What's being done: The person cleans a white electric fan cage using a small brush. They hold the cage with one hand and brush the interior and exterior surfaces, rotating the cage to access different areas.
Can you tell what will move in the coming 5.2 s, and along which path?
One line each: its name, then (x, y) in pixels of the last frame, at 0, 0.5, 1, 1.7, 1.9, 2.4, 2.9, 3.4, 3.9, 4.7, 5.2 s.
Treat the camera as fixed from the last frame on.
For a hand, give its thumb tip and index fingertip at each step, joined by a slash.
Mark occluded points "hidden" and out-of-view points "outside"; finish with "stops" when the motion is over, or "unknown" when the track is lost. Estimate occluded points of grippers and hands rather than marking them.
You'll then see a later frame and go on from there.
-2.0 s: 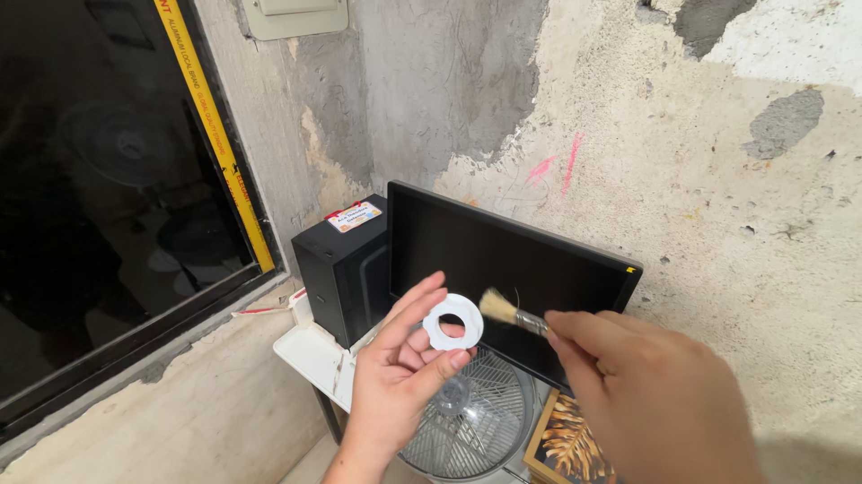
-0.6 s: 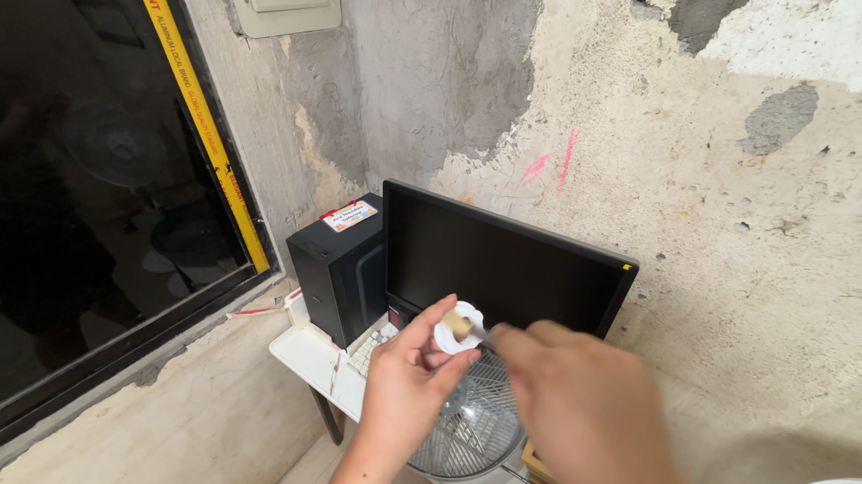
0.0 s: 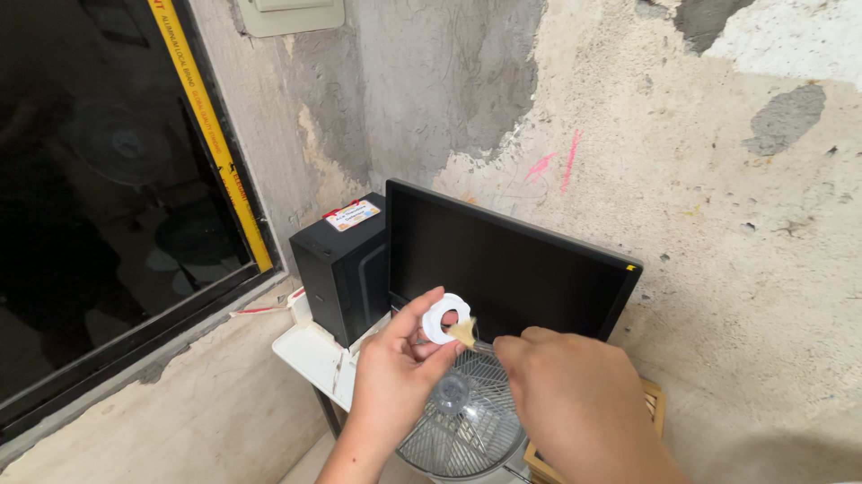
white plastic locking nut: (447, 319) (476, 329) (526, 322) (475, 300) (463, 298) (460, 303) (461, 322) (453, 308) (466, 316) (446, 402) (460, 410)
small yellow-handled brush: (478, 343) (538, 298) (592, 339) (504, 281) (485, 285) (470, 264) (456, 293) (454, 290) (465, 276) (532, 382) (598, 474)
left hand: (457, 349)/(442, 293) (482, 354)/(465, 303) (518, 347)/(512, 298) (485, 323)/(472, 278) (471, 322)/(463, 278) (458, 320)/(458, 281) (451, 327)/(469, 311) (448, 306)/(447, 290) (456, 317)/(466, 306) (445, 404)/(436, 398) (452, 408)/(446, 404)
right hand: (517, 372)/(509, 363) (537, 329)/(529, 305) (558, 356)/(542, 339) (520, 308)/(517, 304) (511, 317)/(510, 314) (516, 315)/(509, 304) (505, 338)/(493, 328) (504, 341)/(491, 329) (505, 324)/(500, 313) (559, 418)/(556, 419) outside

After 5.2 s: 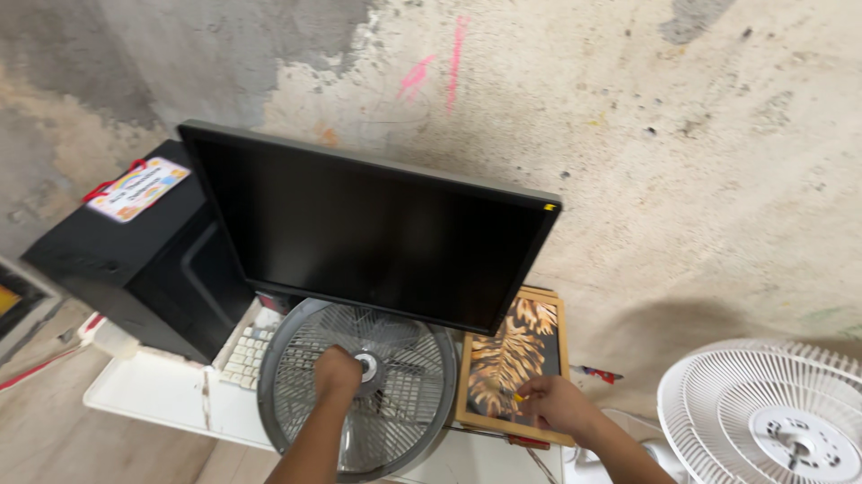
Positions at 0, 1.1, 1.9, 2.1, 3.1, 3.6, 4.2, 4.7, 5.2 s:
small yellow-handled brush: (516, 398) (556, 411) (556, 411) (556, 411) (556, 411) hidden hidden hidden (530, 352)
white fan cage: (774, 428) (774, 428) outside outside outside outside outside (573, 455) (367, 429)
left hand: (357, 363)/(349, 360) (461, 361)/(462, 360) (685, 441)/(678, 433) (720, 457)/(709, 442) (699, 432)/(686, 423) (658, 379)/(596, 359) (606, 390)/(575, 354) outside/(357, 439) outside
right hand: (524, 408)/(519, 402) (546, 383)/(546, 365) outside outside outside outside outside/(824, 376) (633, 349)/(600, 318) (531, 367)/(540, 348)

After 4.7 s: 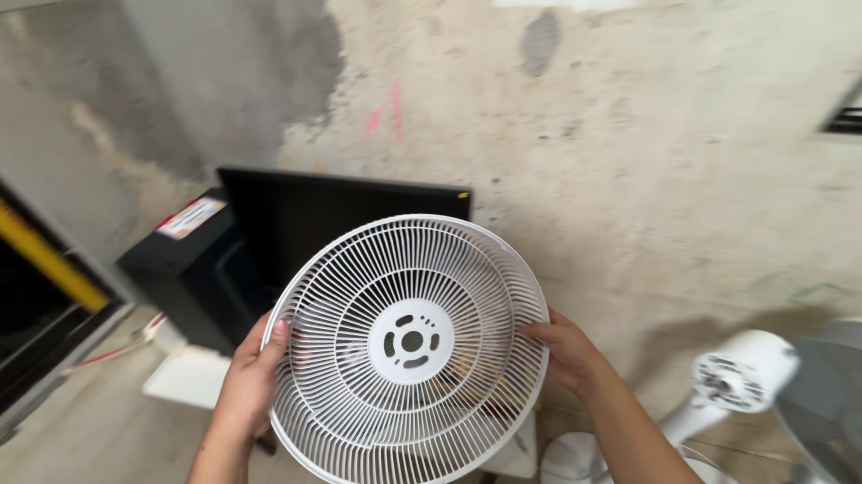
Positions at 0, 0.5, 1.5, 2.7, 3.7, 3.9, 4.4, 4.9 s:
small yellow-handled brush: hidden (505, 366) (363, 258) (268, 261) (220, 319) (236, 302) (256, 282) (265, 279)
white fan cage: (411, 344) (317, 331) (301, 296) (243, 270) (250, 243) (252, 232) (235, 223) (238, 223)
left hand: (282, 319)/(298, 307) (175, 337)/(194, 319) (145, 335)/(154, 306) (75, 317)/(76, 278) (62, 306)/(76, 267) (51, 313)/(61, 266) (61, 337)/(44, 283) (84, 334)/(47, 284)
right hand: (522, 327)/(509, 303) (497, 375)/(513, 364) (371, 272)/(368, 263) (281, 289)/(262, 262) (244, 333)/(206, 317) (242, 318)/(231, 303) (255, 318)/(243, 298) (264, 318)/(250, 299)

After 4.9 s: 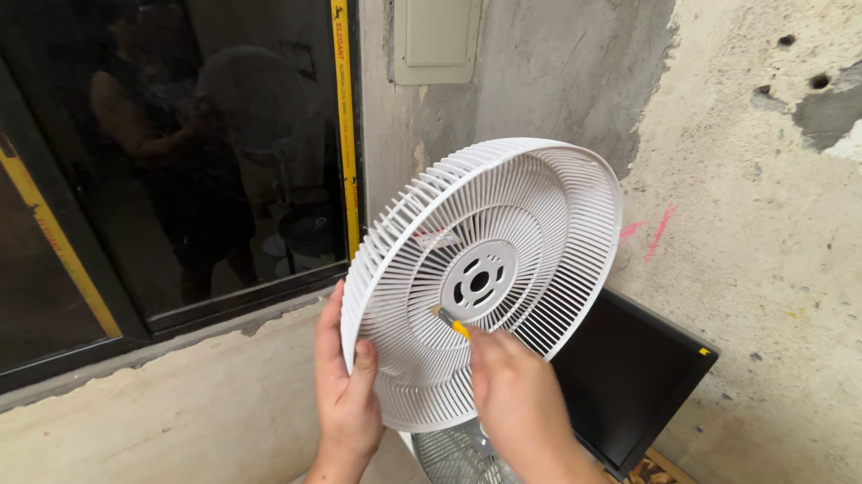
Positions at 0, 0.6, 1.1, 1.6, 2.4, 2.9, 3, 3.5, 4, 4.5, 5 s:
small yellow-handled brush: (458, 327) (471, 320) (461, 319) (456, 323) (569, 325) (600, 348) (579, 351) (592, 355) (486, 350) (433, 332) (449, 321)
white fan cage: (480, 281) (475, 272) (481, 279) (471, 271) (471, 277) (438, 282) (453, 284) (467, 309) (436, 266) (457, 265) (463, 263)
left hand: (365, 339)/(340, 287) (362, 353)/(328, 293) (371, 365)/(334, 302) (370, 363)/(331, 304) (344, 379)/(327, 315) (313, 370)/(302, 323) (319, 369)/(311, 320) (364, 323)/(344, 280) (362, 316)/(310, 261) (380, 320)/(328, 263) (387, 320)/(334, 262)
right hand: (468, 368)/(461, 347) (494, 356)/(486, 328) (483, 348)/(477, 325) (480, 350)/(475, 326) (534, 326)/(545, 329) (562, 342)/(551, 354) (546, 345)/(533, 358) (549, 355)/(533, 354) (507, 361)/(501, 343) (461, 375)/(441, 332) (463, 361)/(448, 331)

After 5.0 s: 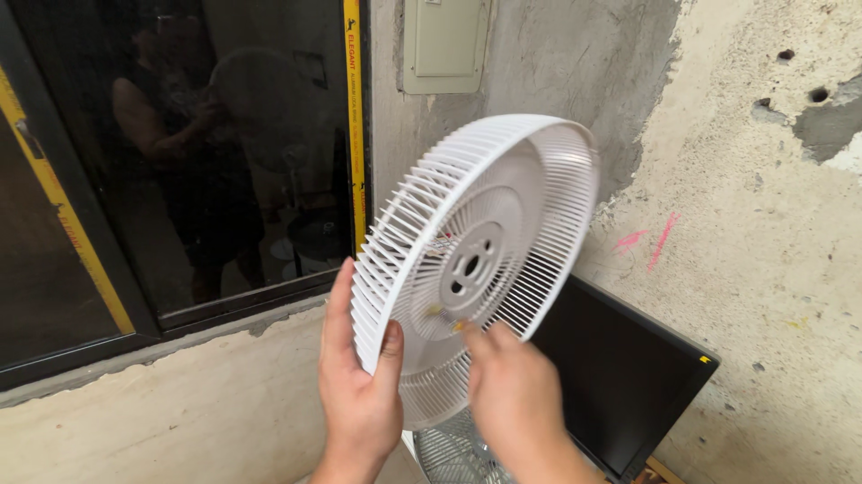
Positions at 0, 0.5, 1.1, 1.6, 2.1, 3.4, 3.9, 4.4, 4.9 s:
white fan cage: (471, 266) (457, 264) (472, 270) (470, 268) (481, 270) (485, 281) stops
left hand: (395, 320)/(344, 262) (389, 315)/(337, 264) (401, 320)/(350, 261) (396, 318)/(348, 264) (419, 331)/(369, 266) (425, 330)/(375, 272) (424, 330)/(376, 270) stops
right hand: (469, 363)/(455, 334) (479, 355)/(461, 326) (478, 355)/(456, 317) (469, 363)/(450, 324) (473, 341)/(469, 330) (478, 350)/(473, 340) (479, 342)/(482, 324) (461, 333)/(465, 328) (466, 332)/(467, 329)

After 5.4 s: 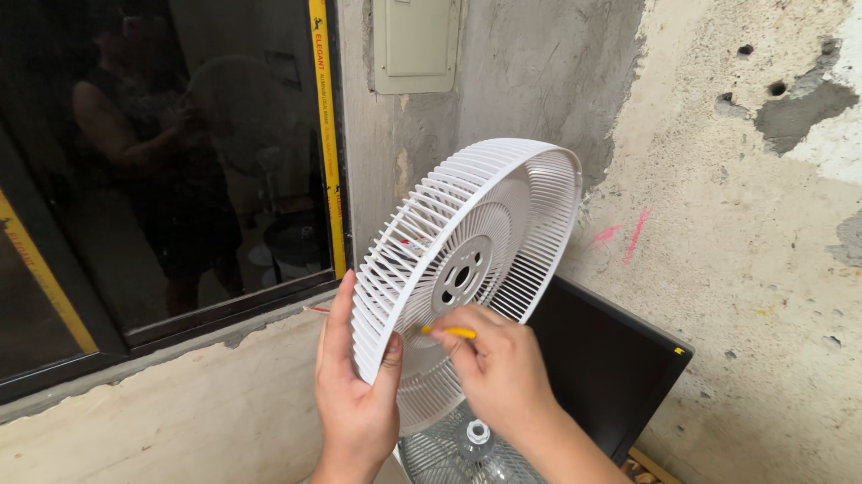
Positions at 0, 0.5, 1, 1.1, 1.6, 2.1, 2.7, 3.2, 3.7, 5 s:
small yellow-handled brush: (444, 331) (450, 331) (453, 329) (455, 330) (452, 324) (442, 339) (464, 324) (482, 322) (465, 318) (473, 318)
white fan cage: (463, 278) (464, 277) (462, 277) (468, 275) (464, 268) (462, 266) (470, 271) (476, 261) (472, 263) (481, 271)
right hand: (444, 330)/(441, 326) (452, 332)/(447, 327) (453, 331)/(452, 326) (449, 334)/(448, 330) (451, 327)/(451, 321) (452, 337)/(445, 330) (459, 331)/(454, 324) (483, 329)/(483, 319) (460, 329)/(455, 320) (471, 321)/(467, 313)

